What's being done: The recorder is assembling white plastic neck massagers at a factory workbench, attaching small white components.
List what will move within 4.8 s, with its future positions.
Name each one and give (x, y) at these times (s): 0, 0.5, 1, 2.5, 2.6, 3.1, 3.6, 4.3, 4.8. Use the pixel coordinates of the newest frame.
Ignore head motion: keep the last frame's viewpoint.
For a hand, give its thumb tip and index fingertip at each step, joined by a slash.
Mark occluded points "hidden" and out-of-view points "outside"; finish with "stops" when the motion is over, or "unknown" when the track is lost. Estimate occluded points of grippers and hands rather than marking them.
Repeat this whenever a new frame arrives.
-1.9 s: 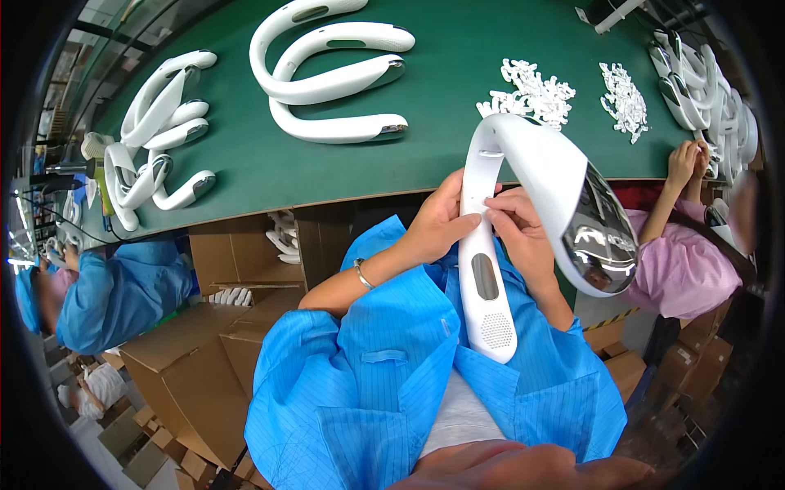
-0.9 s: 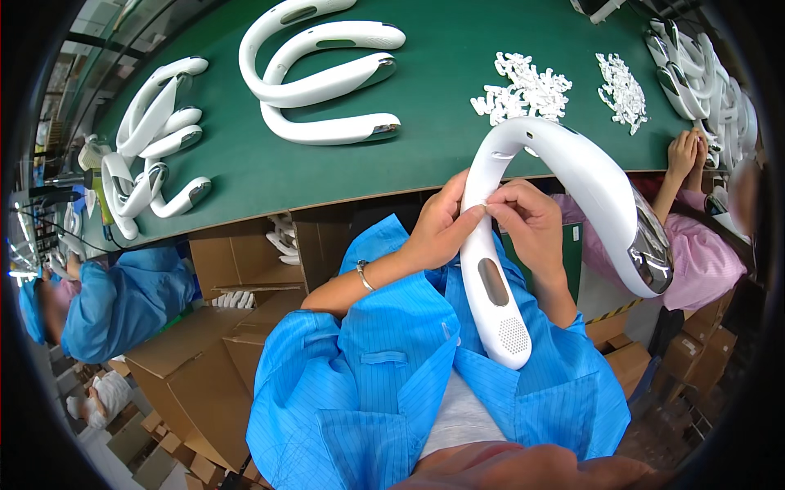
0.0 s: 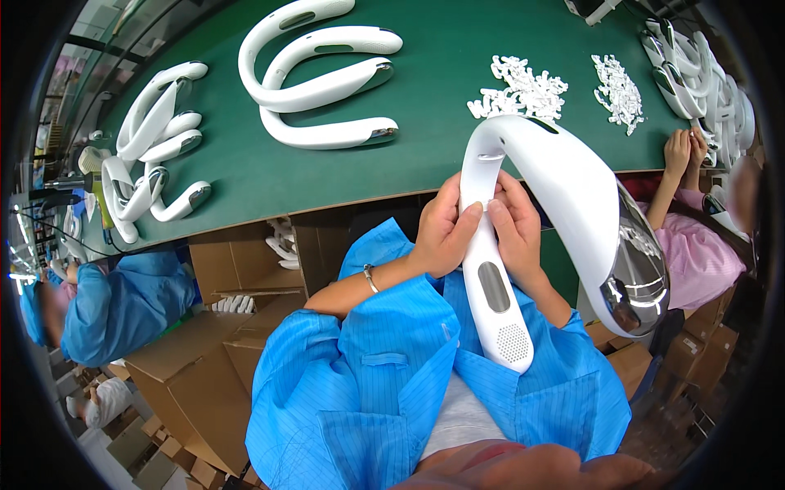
white neck massager: (509, 132) (469, 105) (594, 98) hidden hidden hidden hidden hidden hidden
white neck massager: (248, 67) (248, 67) (248, 67) (390, 48) (437, 61) (481, 82) (480, 85) (474, 65) (517, 51)
small white plastic cover: hidden hidden hidden hidden (527, 81) (493, 115) (479, 116) (472, 110) (491, 126)
left hand: (476, 207)/(476, 170) (464, 186)/(471, 171) (564, 137)/(546, 107) (375, 51)/(387, 47) (430, 68)/(438, 66) (462, 91)/(473, 75) (467, 94)/(483, 96) (451, 82)/(477, 83) (484, 121)/(484, 89)
right hand: (494, 204)/(490, 169) (472, 193)/(466, 167) (584, 146)/(582, 128) (530, 81)/(526, 80) (532, 83)/(527, 81) (507, 122)/(498, 114) (491, 117)/(487, 116) (486, 113)/(481, 111) (498, 130)/(499, 116)

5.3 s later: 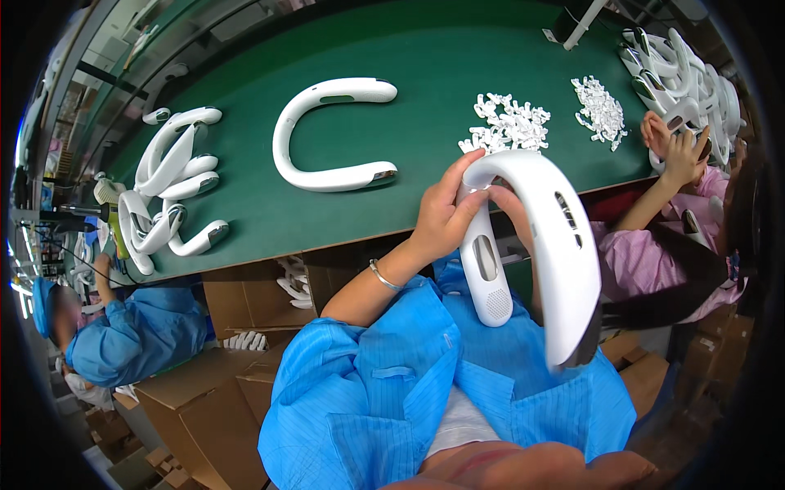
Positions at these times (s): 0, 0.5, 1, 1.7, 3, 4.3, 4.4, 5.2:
white neck massager: (515, 165) (513, 145) (455, 106) (612, 130) (656, 124) hidden hidden hidden
white neck massager: hidden hidden (186, 59) (186, 59) (186, 59) (240, 30) (243, 27) (454, 50)
left hand: (485, 196)/(481, 154) (478, 183)/(477, 157) (473, 169)/(476, 154) (571, 150)/(560, 112) (272, 173)/(269, 161) (234, 52)/(236, 54) (241, 49)/(243, 50) (446, 145)/(451, 123)
right hand: (496, 192)/(495, 165) (489, 186)/(485, 166) (508, 192)/(492, 180) (609, 211)/(581, 191) (650, 167)/(640, 167) (498, 124)/(499, 111) (498, 124)/(499, 111) (464, 142)/(450, 134)

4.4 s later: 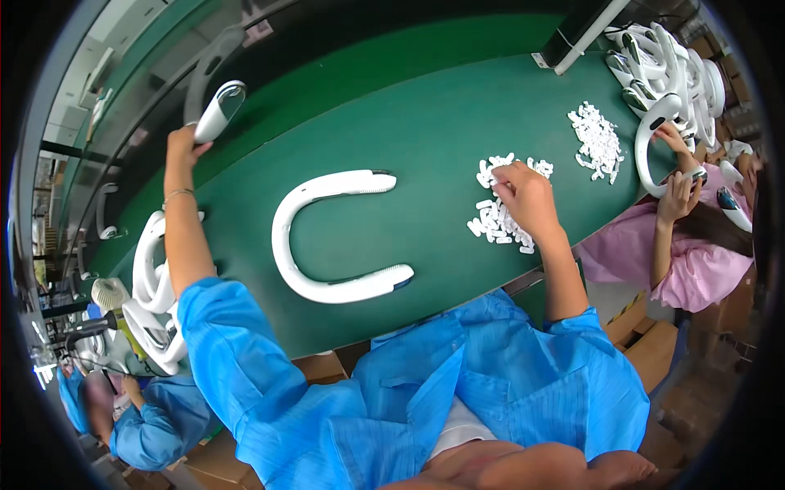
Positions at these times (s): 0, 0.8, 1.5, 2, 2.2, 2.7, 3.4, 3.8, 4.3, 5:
white neck massager: (281, 238) (281, 238) (281, 238) (281, 238) (281, 238) (281, 238) (281, 238) (281, 238) (275, 228) (301, 214)
white neck massager: (196, 110) (499, 247) (496, 258) (478, 249) (470, 243) (521, 330) (542, 291) (636, 195) (651, 135) (656, 160)
left hand: (200, 126)/(202, 124) (460, 251)/(460, 220) (476, 248)/(476, 220) (468, 222)/(480, 221) (456, 215)/(472, 214) (476, 287)/(489, 264) (483, 235)/(480, 214) (497, 203)/(468, 159) (290, 244)/(258, 232) (300, 221)/(313, 215)
right hand: (499, 187)/(499, 173) (479, 249)/(464, 243) (482, 242)/(478, 239) (476, 221)/(479, 217) (473, 209)/(469, 194) (502, 283)/(489, 237) (503, 309)/(486, 280) (603, 209)/(597, 180) (630, 160)/(637, 162) (529, 181)/(528, 168)

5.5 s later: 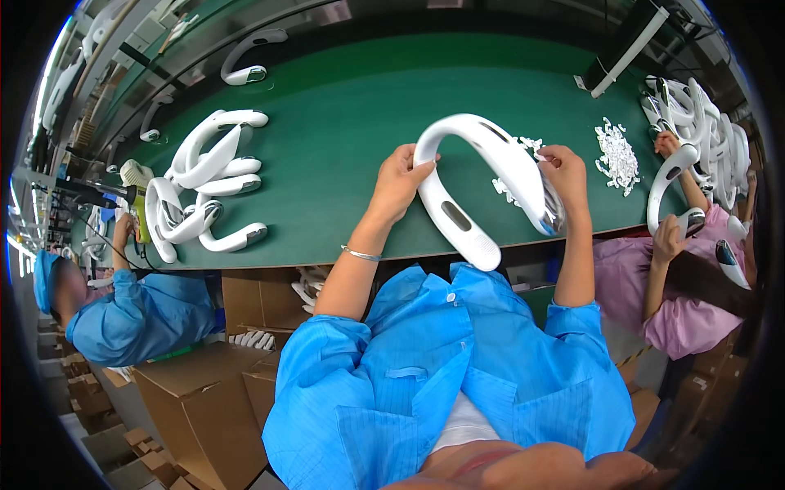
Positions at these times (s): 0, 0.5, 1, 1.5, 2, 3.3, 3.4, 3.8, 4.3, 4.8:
white neck massager: (451, 125) (480, 117) (495, 130) (499, 144) (504, 163) (465, 132) (451, 132) (522, 134) (650, 150) (640, 149)
small white plastic cover: (540, 157) (498, 181) (476, 179) (475, 186) hidden hidden hidden hidden hidden hidden
left hand: (431, 163)/(432, 149) (452, 158)/(464, 156) (480, 187)/(478, 168) (473, 192)/(477, 171) (480, 196)/(481, 173) (477, 172)/(489, 174) (479, 166)/(488, 168) (531, 160)/(533, 156) (416, 102)/(413, 95) (350, 36)/(333, 34)
right hand: (545, 163)/(542, 152) (509, 177)/(507, 168) (484, 178)/(486, 178) (484, 188)/(485, 186) (492, 191)/(492, 180) (520, 181)/(500, 176) (530, 192)/(504, 192) (532, 231)/(506, 220) (631, 181)/(622, 189) (642, 186)/(632, 198)

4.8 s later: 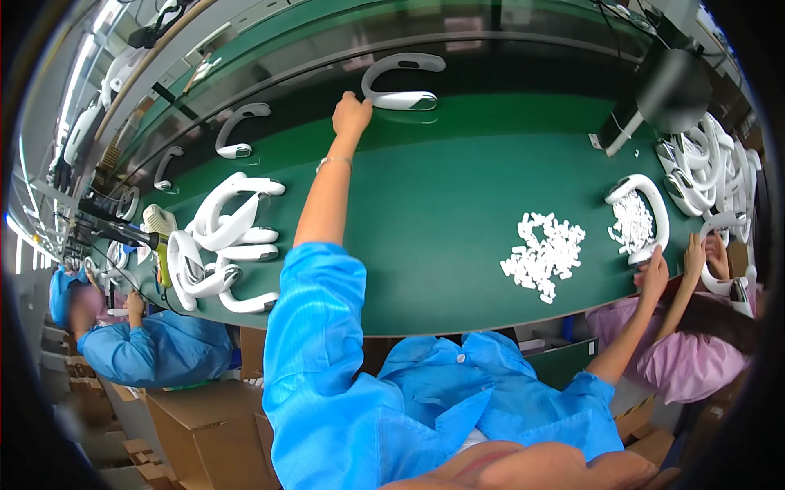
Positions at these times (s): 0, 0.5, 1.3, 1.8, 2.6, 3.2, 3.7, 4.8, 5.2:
white neck massager: (369, 83) (382, 76) (471, 181) (464, 218) (470, 210) (473, 208) (489, 237) (477, 223) (549, 206)
small white plastic cover: hidden hidden hidden (498, 228) (495, 235) (471, 252) (476, 268) hidden hidden
left hand: (367, 100)/(351, 97) (384, 87)/(380, 91) (470, 220)/(470, 201) (469, 244)/(475, 222) (473, 252)/(475, 228) (476, 261)/(475, 232) (475, 279)/(477, 241) (486, 248)/(495, 245) (535, 221)/(532, 204)
right hand: (657, 246)/(646, 257) (559, 214)/(557, 200) (523, 224)/(517, 216) (507, 227)/(503, 228) (506, 224)/(496, 227) (486, 258)/(474, 252) (484, 271)/(484, 258) (527, 259)/(508, 252) (554, 287)/(528, 279)

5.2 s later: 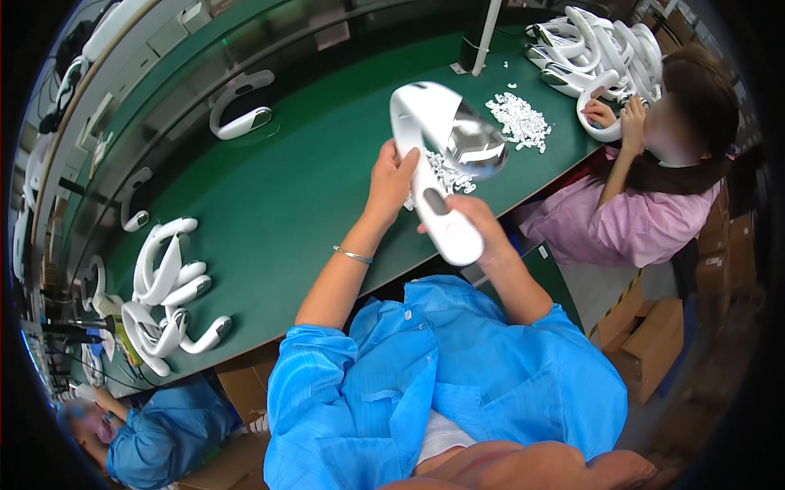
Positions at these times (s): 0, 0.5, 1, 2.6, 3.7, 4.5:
white neck massager: (411, 129) (509, 77) (496, 79) (487, 85) (487, 85) hidden
white neck massager: (216, 116) (216, 116) (216, 116) (365, 142) (367, 155) (379, 151)
small white plastic cover: hidden hidden hidden (382, 193) (376, 210) (376, 210)
left hand: (414, 152)/(409, 141) (304, 145)/(298, 137) (240, 109)/(222, 113) (382, 202)/(371, 183) (365, 210)/(376, 200) (375, 217)/(370, 194)
right hand: (454, 198)/(430, 204) (516, 124)/(516, 131) (522, 121)/(532, 121) (394, 185)/(390, 176) (384, 205)/(382, 202) (387, 211)/(382, 208)

